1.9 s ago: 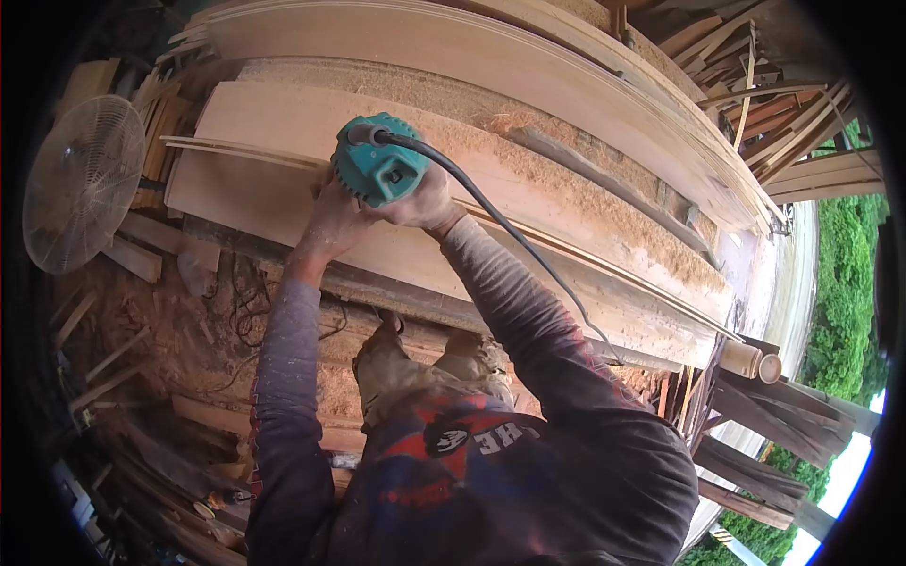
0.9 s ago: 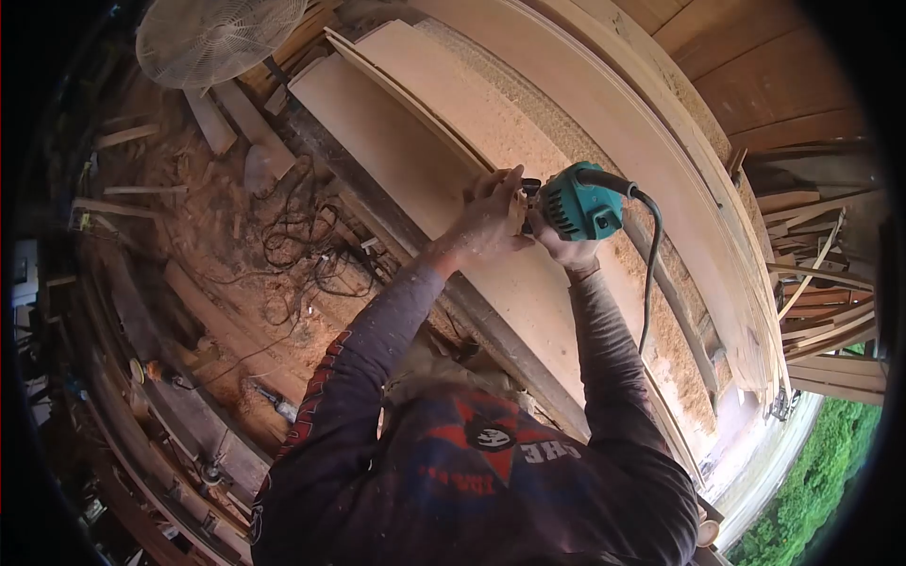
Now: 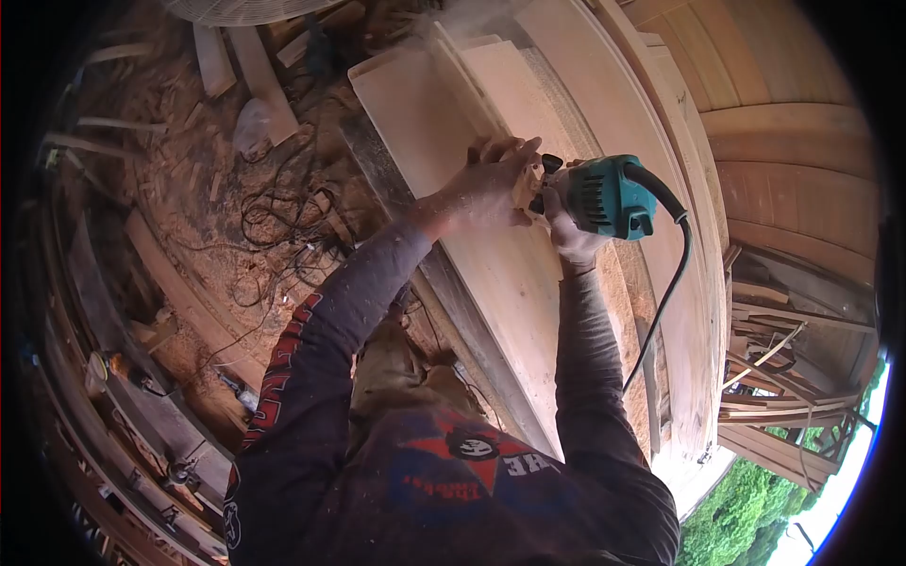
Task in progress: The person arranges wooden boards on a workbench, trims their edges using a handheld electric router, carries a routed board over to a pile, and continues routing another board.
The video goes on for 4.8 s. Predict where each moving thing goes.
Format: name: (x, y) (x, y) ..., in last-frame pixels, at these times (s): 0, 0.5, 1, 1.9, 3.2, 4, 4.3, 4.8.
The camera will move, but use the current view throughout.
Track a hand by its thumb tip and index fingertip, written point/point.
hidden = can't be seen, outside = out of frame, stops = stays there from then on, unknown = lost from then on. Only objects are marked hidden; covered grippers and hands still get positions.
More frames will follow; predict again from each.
teal corded handheld router: (595, 195) (545, 82) (480, 4) (679, 92) outside (655, 533) (707, 411) (583, 124)
left hand: (528, 220)/(532, 149) (481, 136)/(477, 58) (422, 118)/(366, 85) (423, 129)/(375, 94) (572, 514)/(563, 514) (323, 331)/(358, 322) (298, 366)/(336, 360) (453, 113)/(365, 60)
right hand: (548, 196)/(547, 183) (489, 85)/(505, 70) (440, 14)/(453, 4) (632, 58)/(660, 54) outside (654, 527)/(680, 524) (674, 387)/(704, 375) (535, 136)/(548, 115)

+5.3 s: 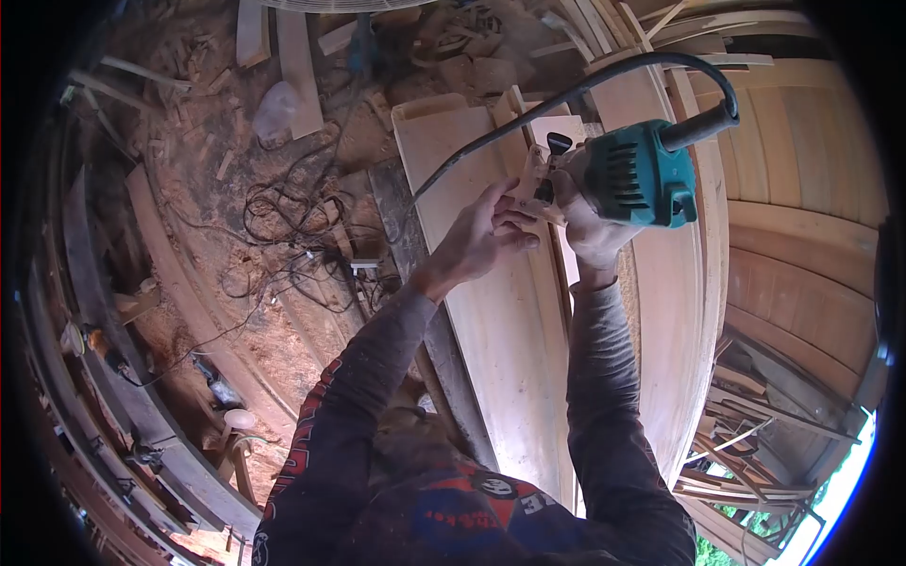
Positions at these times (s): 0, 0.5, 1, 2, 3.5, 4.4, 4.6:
teal corded handheld router: (623, 177) (581, 80) (552, 31) (552, 61) (641, 408) (620, 515) (613, 518)
left hand: (541, 245)/(520, 181) (505, 136)/(512, 147) (495, 96)/(503, 122) (492, 135)/(493, 153) (569, 394)/(554, 395) (571, 491)/(557, 489) (571, 502)/(557, 502)
right hand: (551, 180)/(574, 150) (528, 92)/(541, 81) (517, 53)/(504, 47) (509, 101)/(492, 98) (604, 416)/(623, 403) (601, 519)/(625, 508) (593, 521)/(619, 513)

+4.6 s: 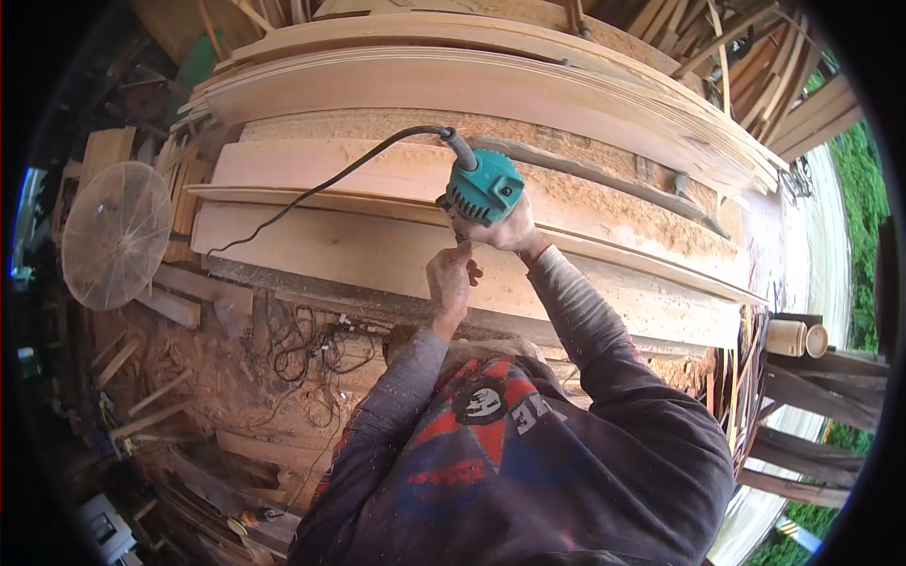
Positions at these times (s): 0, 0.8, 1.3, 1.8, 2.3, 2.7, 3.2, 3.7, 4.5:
teal corded handheld router: (481, 190) (666, 242) (728, 269) (649, 236) (457, 183) (358, 177) (623, 233) (739, 296) (618, 383)
left hand: (467, 241)/(471, 258) (615, 267)/(607, 284) (675, 278)/(668, 295) (592, 259)/(585, 275) (428, 230)/(428, 246) (364, 226)/(367, 233) (563, 253)/(557, 267) (696, 289)/(674, 282) (603, 376)/(626, 363)
right hand: (461, 222)/(462, 179) (633, 255)/(637, 252) (700, 269)/(711, 258) (612, 244)/(614, 240) (419, 216)/(440, 170) (344, 206)/(373, 150) (582, 234)/(591, 221) (714, 290)/(729, 279) (595, 406)/(623, 373)

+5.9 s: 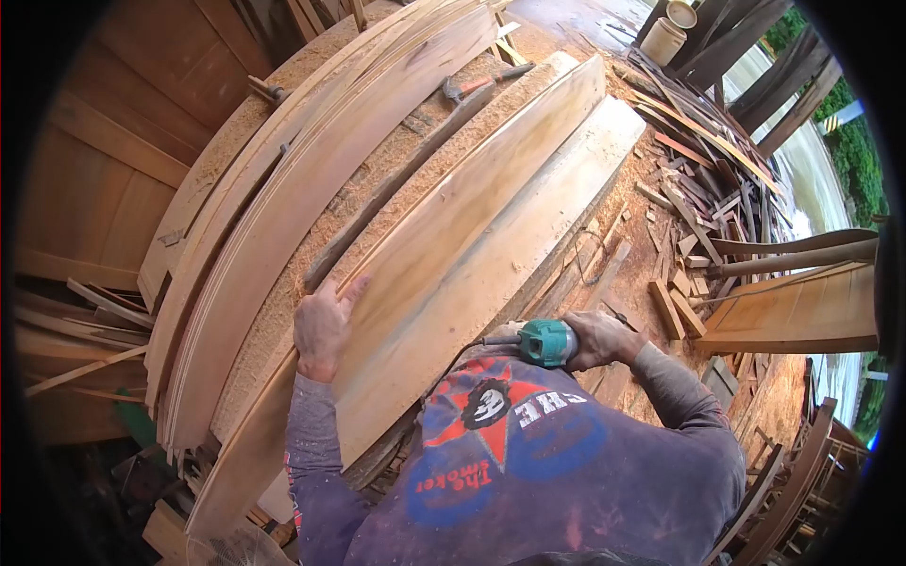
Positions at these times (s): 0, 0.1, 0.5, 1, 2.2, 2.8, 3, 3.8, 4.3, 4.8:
teal corded handheld router: (555, 342) (554, 340) (554, 337) (548, 343) (571, 351) (534, 329) (534, 327) (551, 330) (534, 331) (530, 319)
long thin wooden board with yellowish grain: (403, 262) (402, 267) (458, 279) (459, 278) (450, 315) (398, 307) (406, 314) (387, 312) (382, 343) (394, 298)
left hand: (366, 281)/(337, 306) (358, 297)/(331, 325) (375, 346)/(361, 365) (427, 356)/(389, 311) (427, 384)/(427, 340) (384, 315)/(379, 290) (402, 327)/(397, 302) (300, 411)/(291, 394) (318, 434)/(316, 415) (296, 410)/(293, 393)
right hand: (569, 368)/(563, 331) (568, 364)/(564, 328) (572, 358)/(564, 324) (562, 368)/(558, 331) (585, 375)/(577, 339) (553, 350)/(539, 317) (555, 347)/(534, 311) (572, 350)/(548, 312) (555, 348)/(528, 318) (549, 336)/(534, 303)

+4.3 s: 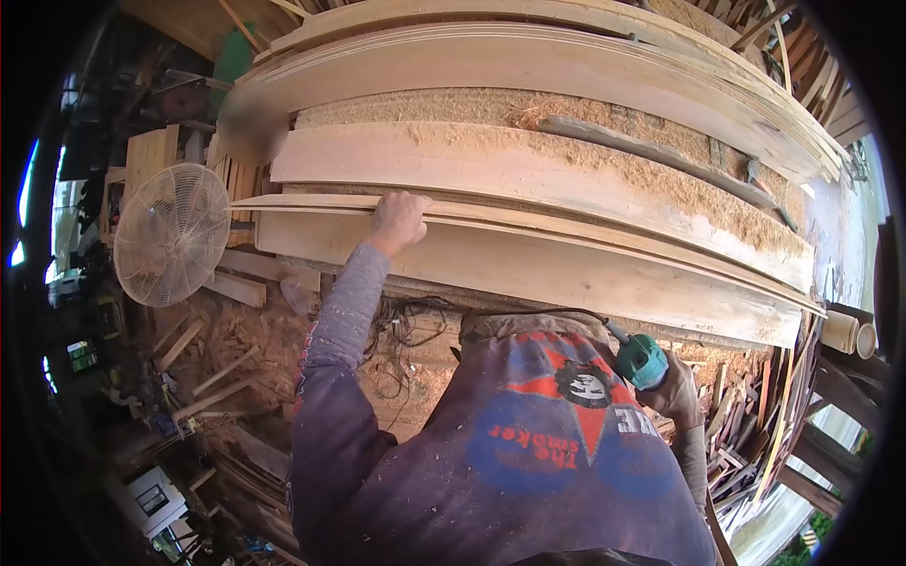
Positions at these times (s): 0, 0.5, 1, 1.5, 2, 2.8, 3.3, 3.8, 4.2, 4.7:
teal corded handheld router: (644, 364) (651, 354) (652, 372) (655, 340) (657, 337) (663, 325) (691, 397) (656, 400) (645, 363) (624, 322)
long thin wooden board with yellowish grain: (531, 225) (583, 214) (602, 230) (608, 236) (523, 222) stops
wide pale wooden board: (517, 272) (517, 272) (517, 272) (517, 272) (545, 295) (543, 275) (516, 270) stops
left hand: (412, 218)/(429, 204) (416, 181)/(430, 168) (438, 207)/(433, 186) (445, 208)/(426, 177) (450, 274)/(432, 291) (480, 259)/(484, 286) (671, 383)/(710, 379) (628, 405)/(668, 381) (596, 401)/(676, 325) (600, 340)/(656, 289)
right hand: (640, 390)/(651, 351) (647, 379)/(664, 349) (648, 396)/(663, 365) (654, 365)/(660, 336) (655, 360)/(663, 334) (659, 354)/(669, 332) (682, 390)/(718, 368) (627, 389)/(685, 373) (604, 364)/(674, 346) (603, 326)/(656, 313)

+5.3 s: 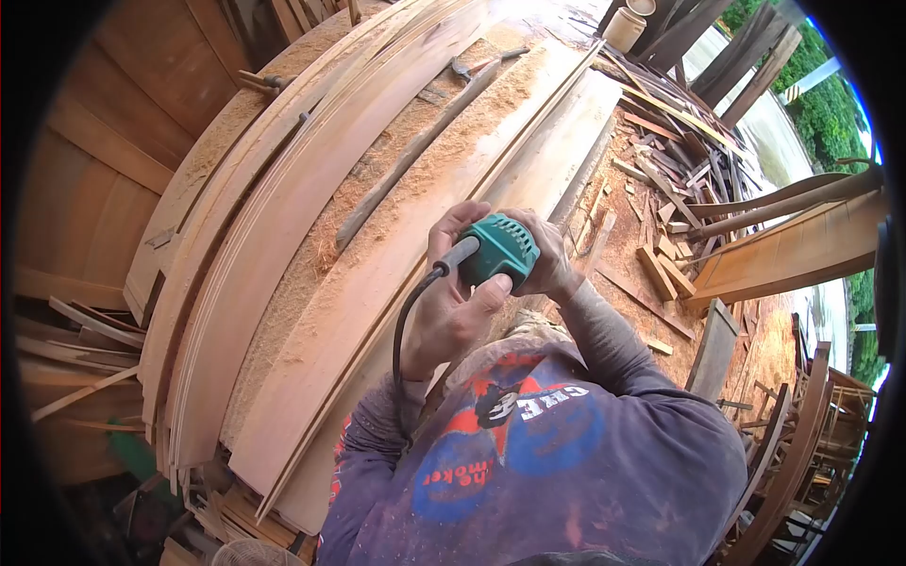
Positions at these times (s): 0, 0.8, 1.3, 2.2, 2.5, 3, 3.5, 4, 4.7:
teal corded handheld router: (498, 252) (487, 173) (509, 142) (580, 58) (599, 40) (620, 20) (626, 15) (621, 8) (612, 5)
left hand: (507, 284)/(476, 205) (469, 240)/(450, 182) (492, 204)/(479, 161) (569, 101)/(556, 75) (588, 77)/(575, 58) (601, 56)/(593, 38) (606, 46)/(598, 30) (605, 41)/(596, 24) (597, 39)/(580, 17)
right hand: (490, 267)/(502, 212) (454, 197)/(469, 164) (478, 162)/(492, 135) (565, 66)/(571, 55) (584, 46)/(593, 36) (605, 22)/(610, 18) (610, 17)/(615, 15) (607, 11)/(611, 8) (598, 11)/(601, 6)

